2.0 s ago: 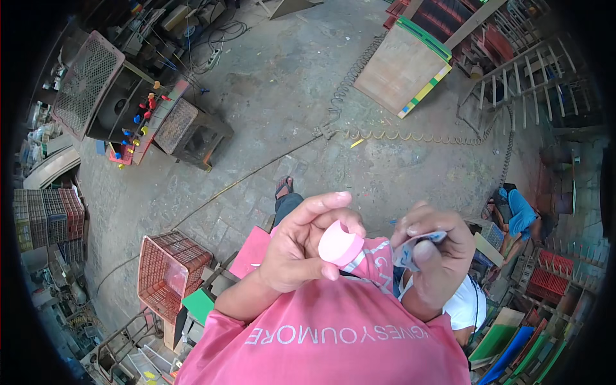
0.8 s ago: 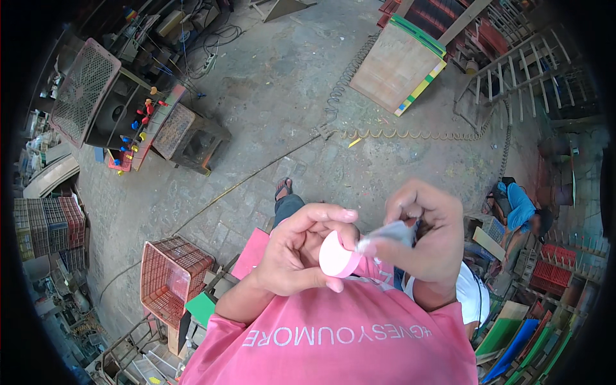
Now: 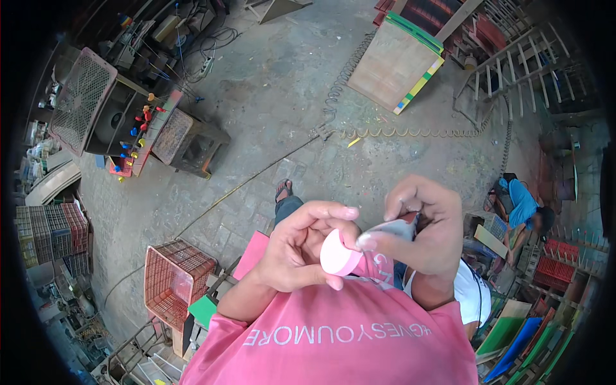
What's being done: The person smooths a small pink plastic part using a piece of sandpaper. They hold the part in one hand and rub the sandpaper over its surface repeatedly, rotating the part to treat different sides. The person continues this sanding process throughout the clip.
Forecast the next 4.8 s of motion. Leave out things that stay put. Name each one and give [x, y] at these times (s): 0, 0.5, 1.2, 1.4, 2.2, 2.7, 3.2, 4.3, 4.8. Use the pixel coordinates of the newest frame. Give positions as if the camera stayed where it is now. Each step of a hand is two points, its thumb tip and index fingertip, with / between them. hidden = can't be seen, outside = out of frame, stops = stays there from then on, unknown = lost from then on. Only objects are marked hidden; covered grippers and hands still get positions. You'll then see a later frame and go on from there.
pink crescent-shaped part: [340, 253] [349, 252] [355, 252] [350, 247] [342, 245] [345, 243] [344, 241] [344, 237] [346, 237]
folded piece of sandpaper: [393, 229] [405, 222] [407, 247] [404, 258] [402, 221] [406, 219] [412, 197] [387, 250] [394, 239]
left hand: [343, 289]/[350, 209] [350, 287]/[361, 210] [353, 291]/[362, 205] [347, 294]/[351, 209] [340, 287]/[346, 212] [343, 281]/[350, 209] [343, 287]/[347, 206] [353, 276]/[344, 210] [355, 273]/[345, 213]
right hand: [365, 247]/[392, 228] [375, 244]/[402, 223] [383, 258]/[407, 236] [364, 271]/[392, 253] [375, 232]/[401, 219] [376, 235]/[403, 220] [381, 241]/[413, 182] [355, 253]/[375, 245] [366, 244]/[386, 237]

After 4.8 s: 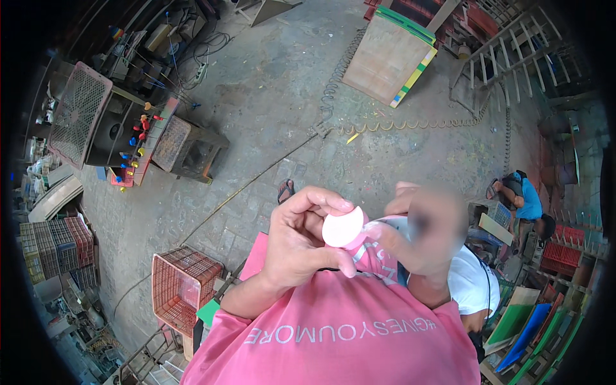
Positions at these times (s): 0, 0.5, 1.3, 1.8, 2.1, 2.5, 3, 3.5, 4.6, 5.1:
pink crescent-shaped part: [345, 228] [352, 221] [365, 209] [404, 192] [426, 213] [410, 237] [402, 232] [397, 214] [384, 194] [385, 194]
folded piece of sandpaper: [393, 227] [393, 239] [407, 224] [430, 227] [436, 253] [417, 276] [410, 271] [417, 258] [387, 237] [406, 237]
left hand: [356, 265]/[342, 204] [366, 262]/[351, 204] [379, 247]/[366, 193] [408, 224]/[399, 174] [415, 236]/[429, 190] [395, 253]/[427, 213] [388, 247]/[420, 209] [382, 231]/[413, 191] [363, 220]/[398, 174] [366, 218]/[399, 175]
right hand: [365, 234]/[385, 226] [363, 240]/[386, 231] [378, 221]/[399, 216] [419, 211]/[429, 218] [429, 232]/[435, 244] [413, 255]/[416, 268] [409, 251]/[409, 264] [412, 234]/[413, 249] [385, 210]/[391, 229] [395, 208]/[401, 224]

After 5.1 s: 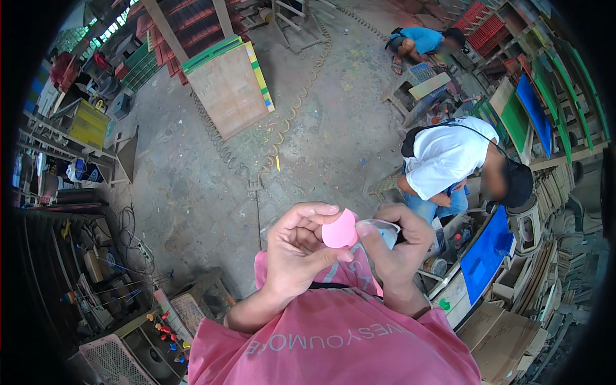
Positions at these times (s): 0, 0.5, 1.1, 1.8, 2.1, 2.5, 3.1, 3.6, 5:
pink crescent-shaped part: [340, 230] [341, 229] [342, 224] [346, 224] [348, 230] [355, 234] [362, 246] [346, 244] [329, 256]
folded piece of sandpaper: [382, 233] [376, 246] [383, 234] [392, 244] [395, 242] [393, 206] [396, 217] [377, 225] [368, 243]
left hand: [349, 255]/[333, 210] [349, 253]/[332, 209] [350, 246]/[331, 204] [356, 248]/[334, 209] [358, 253]/[336, 215] [363, 260]/[344, 221] [366, 270]/[346, 203] [359, 259]/[339, 220] [340, 282]/[333, 226]
right hand: [355, 230]/[371, 229] [353, 237]/[368, 236] [356, 230]/[373, 231] [366, 234]/[385, 234] [369, 231]/[388, 232] [361, 251]/[381, 205] [373, 253]/[379, 218] [352, 258]/[357, 231] [336, 243]/[376, 200]

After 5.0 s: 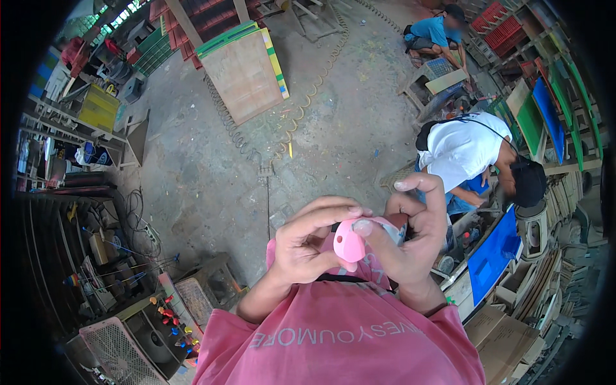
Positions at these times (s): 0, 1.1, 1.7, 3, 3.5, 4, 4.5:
pink crescent-shaped part: [349, 241] [356, 235] [357, 241] [343, 245] [328, 211] [337, 182] [340, 198]
folded piece of sandpaper: [391, 228] [398, 221] [441, 247] [399, 224] [383, 192] [359, 173] [355, 189]
left hand: [358, 269]/[356, 209] [367, 261]/[361, 204] [359, 263]/[353, 213] [348, 255]/[337, 221] [339, 228]/[309, 187] [331, 259]/[306, 249] [326, 227]/[304, 230]
right hand: [358, 227]/[401, 184] [364, 222]/[404, 178] [403, 240]/[457, 200] [363, 230]/[410, 183] [338, 225]/[363, 182] [343, 186]/[352, 175] [345, 199]/[349, 189]

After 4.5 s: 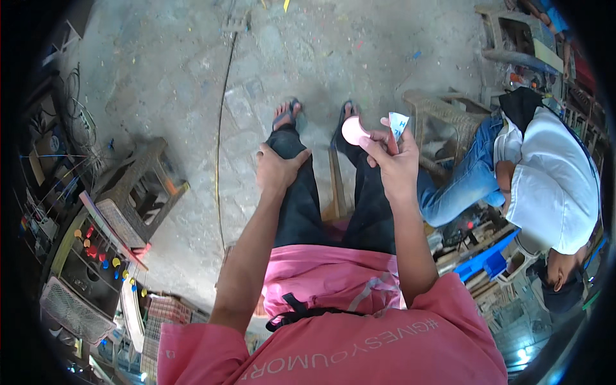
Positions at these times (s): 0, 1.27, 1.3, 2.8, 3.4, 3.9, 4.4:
pink crescent-shaped part: [354, 131] [366, 377] [368, 377] [372, 377] [369, 384] [371, 382] [374, 382]
folded piece of sandpaper: [397, 129] [428, 375] [424, 375] [398, 372] [411, 380] [400, 377] [405, 375]
left hand: [304, 159]/[264, 149] [350, 382]/[370, 374] [352, 381]/[371, 375] [362, 380]/[372, 376] [360, 384]/outside [363, 383]/[371, 382] [365, 384]/[379, 380]
right hand: [365, 142]/[382, 121] [403, 383]/[418, 369] [400, 383]/[414, 368] [374, 371]/[414, 366] [394, 379]/[436, 375] [376, 380]/[422, 370] [379, 378]/[423, 370]

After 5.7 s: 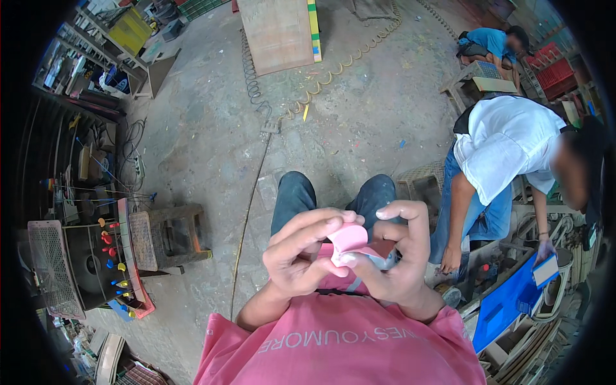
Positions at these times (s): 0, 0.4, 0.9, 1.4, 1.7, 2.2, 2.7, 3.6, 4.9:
pink crescent-shaped part: [347, 242] [352, 235] [348, 235] [344, 228] [345, 224] [346, 223] [345, 226] [348, 226] [351, 231]
folded piece of sandpaper: [381, 256] [389, 248] [396, 241] [387, 233] [383, 238] [391, 234] [388, 240] [392, 241] [401, 220]
left hand: [352, 274]/[342, 218] [353, 266]/[345, 207] [343, 273]/[332, 213] [347, 269]/[328, 211] [349, 259]/[329, 207] [349, 251]/[332, 209] [348, 253]/[332, 211] [347, 257]/[331, 204] [335, 245]/[352, 201]
right hand: [350, 247]/[390, 209] [356, 240]/[393, 203] [365, 238]/[401, 197] [356, 235]/[389, 195] [354, 236]/[387, 198] [363, 228]/[394, 192] [360, 233]/[393, 196] [363, 233]/[397, 194] [369, 218]/[401, 178]

